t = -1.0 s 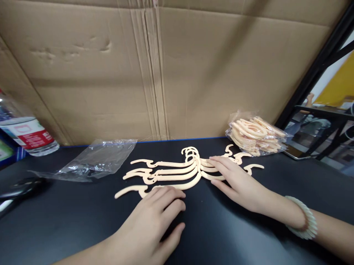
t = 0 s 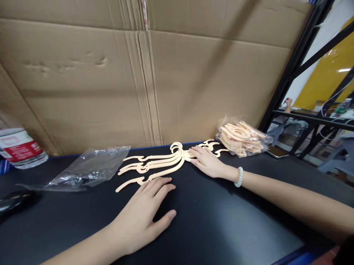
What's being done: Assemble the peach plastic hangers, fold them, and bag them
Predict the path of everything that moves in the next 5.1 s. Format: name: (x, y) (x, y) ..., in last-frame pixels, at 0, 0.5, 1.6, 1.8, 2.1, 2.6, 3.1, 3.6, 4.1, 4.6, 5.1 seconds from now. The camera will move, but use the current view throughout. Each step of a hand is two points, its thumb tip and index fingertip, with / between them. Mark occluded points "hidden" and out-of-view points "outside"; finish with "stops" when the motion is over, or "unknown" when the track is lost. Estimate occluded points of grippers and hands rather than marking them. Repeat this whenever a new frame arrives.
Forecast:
peach folding plastic hanger: (183, 159) (184, 158) (183, 158) (183, 158) (183, 158) (183, 158) (183, 158) (183, 158) (183, 158) (185, 156) (198, 140)
left hand: (172, 209)/(177, 191) (164, 196)/(168, 179) (164, 196)/(169, 183) (164, 196)/(169, 183) (164, 196)/(169, 183) (164, 196)/(169, 183) (164, 196)/(170, 184) (164, 196)/(170, 184) (164, 196)/(170, 183) (164, 196)/(170, 185) (155, 178)/(151, 163)
right hand: (191, 160)/(188, 152) (208, 162)/(203, 160) (211, 166)/(203, 162) (211, 166)/(203, 162) (210, 166)/(204, 162) (211, 166)/(204, 163) (211, 166)/(203, 163) (211, 165)/(204, 162) (208, 166)/(202, 161) (209, 162)/(209, 164) (216, 153)/(217, 153)

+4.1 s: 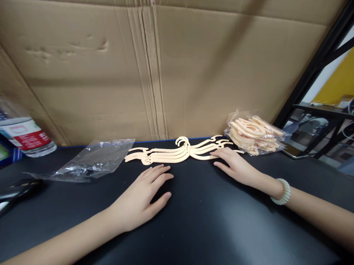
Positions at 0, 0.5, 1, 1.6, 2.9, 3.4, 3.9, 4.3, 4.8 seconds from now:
peach folding plastic hanger: (189, 153) (191, 151) (206, 134) (189, 151) (185, 175) (191, 205) (189, 190) (192, 184) (190, 190)
left hand: (168, 193)/(174, 179) (167, 193)/(174, 181) (158, 174)/(154, 157) (163, 178)/(168, 164) (155, 160)/(155, 158) (173, 174)/(169, 169) (177, 179)/(171, 167) (182, 196)/(187, 172) (180, 201)/(185, 171)
right hand: (215, 163)/(209, 157) (217, 159)/(217, 161) (225, 149)/(226, 150) (216, 162)/(212, 159) (216, 163)/(211, 151) (208, 176)/(213, 173) (209, 201)/(189, 179) (210, 204)/(190, 173) (208, 202)/(193, 172)

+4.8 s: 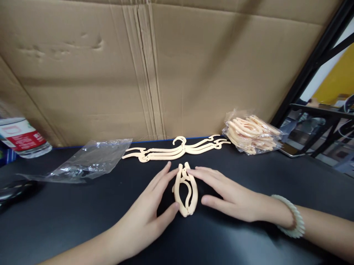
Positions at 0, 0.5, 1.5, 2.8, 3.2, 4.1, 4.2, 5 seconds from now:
peach folding plastic hanger: (186, 190) (185, 187) (182, 178) (181, 185) stops
peach folding plastic hanger: (184, 150) (184, 150) (184, 150) (184, 150) (186, 152) (198, 137) (196, 138) (185, 147)
left hand: (177, 202)/(181, 172) (171, 202)/(179, 191) (171, 199)/(177, 181) (165, 190)/(172, 179) (164, 191)/(171, 180) (151, 171)/(141, 149) (150, 173)/(136, 146) (160, 173)/(160, 181)
right hand: (204, 202)/(189, 173) (206, 195)/(190, 184) (205, 198)/(189, 175) (214, 161)/(207, 148) (214, 160)/(208, 153) (221, 150)/(218, 147) (220, 152)/(216, 149) (217, 158)/(210, 154)

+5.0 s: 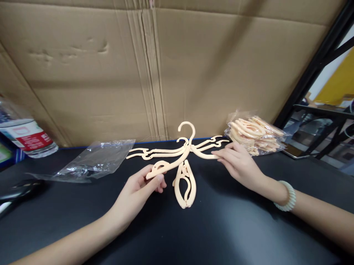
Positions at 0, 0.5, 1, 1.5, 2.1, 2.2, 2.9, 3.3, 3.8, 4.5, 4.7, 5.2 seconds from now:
peach folding plastic hanger: (185, 185) (185, 185) (185, 185) (185, 185) (185, 185) (185, 185) (185, 185) (185, 185) (185, 185) (185, 184) (182, 183) (177, 172)
peach folding plastic hanger: (189, 148) (186, 148) (186, 148) (193, 186) (188, 197) (189, 197) (189, 196) (188, 191) (188, 198) (206, 175) (199, 174) (196, 169)
left hand: (163, 173)/(163, 182) (159, 168)/(161, 181) (160, 169)/(162, 181) (164, 172)/(160, 183) (174, 179)/(170, 183) (176, 181)/(172, 174) (180, 191)/(186, 177) (179, 188)/(181, 183) (178, 194)/(185, 187) (178, 208)/(190, 204) (178, 209)/(190, 206) (174, 207)/(188, 190)
right hand: (220, 159)/(213, 155) (225, 156)/(218, 155) (219, 158)/(217, 152) (219, 158)/(215, 148) (211, 201)/(189, 187) (211, 204)/(188, 185) (215, 227)/(190, 190) (215, 218)/(197, 197) (217, 226)/(193, 201) (214, 193)/(202, 178) (213, 201)/(199, 188) (215, 178)/(201, 172)

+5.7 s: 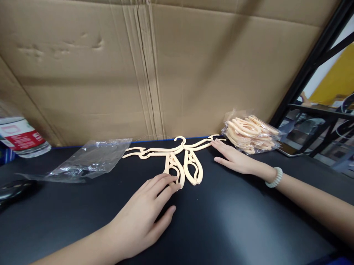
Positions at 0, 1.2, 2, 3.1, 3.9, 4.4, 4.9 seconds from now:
peach folding plastic hanger: (183, 147) (196, 127) (182, 144) (186, 165) (178, 146) (186, 166) (184, 198)
left hand: (170, 205)/(184, 188) (166, 192)/(174, 176) (160, 182)/(165, 169) (155, 167)/(158, 173) (148, 161)/(150, 162) (152, 166)/(152, 175) (166, 178)/(165, 189)
right hand: (215, 159)/(209, 143) (220, 146)/(218, 145) (221, 158)/(211, 155) (228, 151)/(215, 151) (210, 169)/(211, 167) (223, 147)/(225, 155) (211, 186)/(206, 179)

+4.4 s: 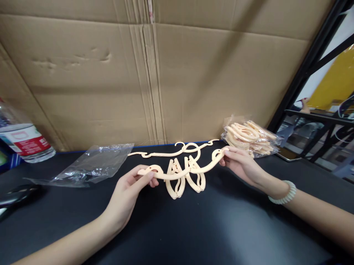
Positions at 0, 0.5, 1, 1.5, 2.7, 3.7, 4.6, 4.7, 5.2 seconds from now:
peach folding plastic hanger: (175, 180) (175, 180) (175, 180) (175, 180) (175, 180) (175, 180) (169, 176) (167, 176) (167, 172)
peach folding plastic hanger: (195, 175) (195, 175) (195, 175) (195, 175) (195, 175) (195, 175) (190, 177) (187, 176) (186, 172)
peach folding plastic hanger: (188, 170) (186, 202) (183, 204) (187, 186) (189, 185) (214, 166) (208, 174) (206, 173) (203, 169)
left hand: (155, 171)/(155, 179) (169, 182)/(167, 193) (170, 183)/(173, 178) (170, 200)/(174, 166) (164, 214)/(177, 176) (167, 220)/(189, 192) (170, 210)/(185, 200) (169, 208)/(183, 198) (168, 206)/(180, 195)
right hand: (223, 152)/(224, 160) (212, 190)/(207, 183) (218, 224)/(192, 196) (215, 208)/(193, 180) (215, 212)/(196, 180) (216, 168)/(210, 166) (216, 190)/(211, 181) (214, 189)/(208, 179) (209, 184)/(205, 172)

